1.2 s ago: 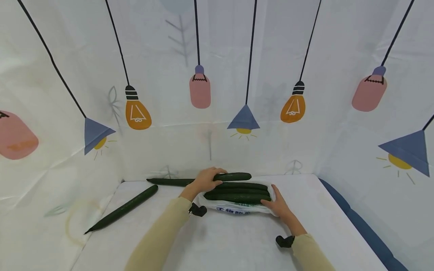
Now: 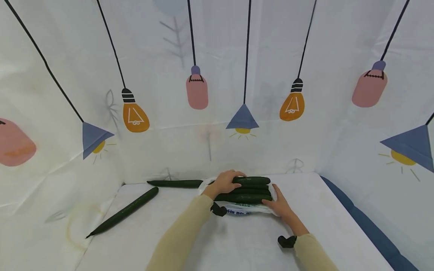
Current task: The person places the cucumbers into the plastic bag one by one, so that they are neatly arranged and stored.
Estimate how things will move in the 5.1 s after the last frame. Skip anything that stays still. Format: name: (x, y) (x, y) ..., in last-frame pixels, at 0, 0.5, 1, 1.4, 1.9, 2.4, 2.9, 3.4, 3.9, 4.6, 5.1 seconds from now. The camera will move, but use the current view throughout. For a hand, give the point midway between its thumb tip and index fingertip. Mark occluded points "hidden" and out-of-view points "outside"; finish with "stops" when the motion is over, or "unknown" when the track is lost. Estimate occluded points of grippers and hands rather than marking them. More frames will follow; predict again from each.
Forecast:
left hand: (245, 184) (245, 188) (245, 189) (244, 189) (243, 188) (238, 186) (230, 189) (218, 197) (193, 209) (142, 210) (123, 205)

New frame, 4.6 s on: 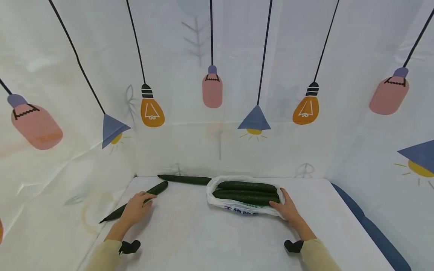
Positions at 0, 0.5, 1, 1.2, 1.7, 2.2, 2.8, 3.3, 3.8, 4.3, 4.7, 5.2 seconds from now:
long dark green cucumber: (136, 201) (136, 201) (136, 201) (136, 201) (138, 201) (144, 203) (162, 196) (186, 188) (207, 181) (223, 182) (229, 182) (237, 183)
left hand: (152, 203) (134, 196) (141, 194) (142, 196) (145, 200) (153, 202) (171, 197) (194, 191) (215, 185) (232, 186) (238, 186) (245, 188)

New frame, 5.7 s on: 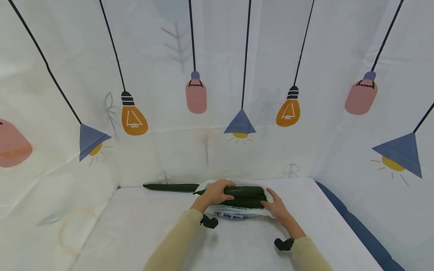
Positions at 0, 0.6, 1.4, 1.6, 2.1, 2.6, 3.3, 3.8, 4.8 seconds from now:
left hand: (237, 195) (241, 197) (242, 200) (242, 200) (238, 199) (233, 197) (214, 194) (194, 195) (177, 192)

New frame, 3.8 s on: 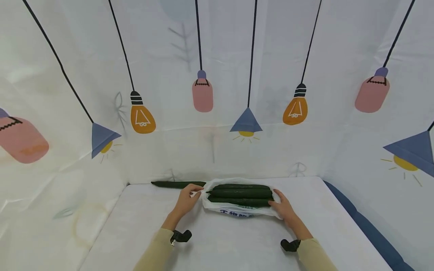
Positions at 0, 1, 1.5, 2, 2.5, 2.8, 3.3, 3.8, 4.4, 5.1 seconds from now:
dark green cucumber: (181, 184) (181, 184) (181, 185) (179, 187) (179, 194) (178, 195) (176, 191) (183, 183) (205, 177) (226, 176)
left hand: (201, 192) (184, 189) (183, 184) (184, 188) (186, 191) (185, 191) (185, 189) (193, 181) (216, 175) (239, 177)

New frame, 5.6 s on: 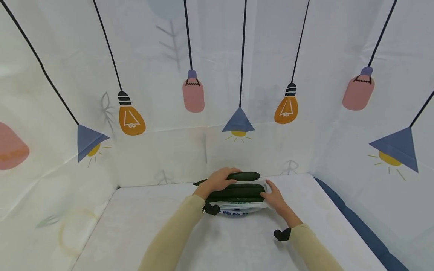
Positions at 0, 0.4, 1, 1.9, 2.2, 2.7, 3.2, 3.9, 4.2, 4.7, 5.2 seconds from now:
dark green cucumber: (227, 177) (230, 180) (232, 186) stops
left hand: (240, 178) (244, 182) (247, 188) (246, 189) (244, 187) (241, 187) (231, 187) (210, 191) (201, 196) (177, 207) (147, 219)

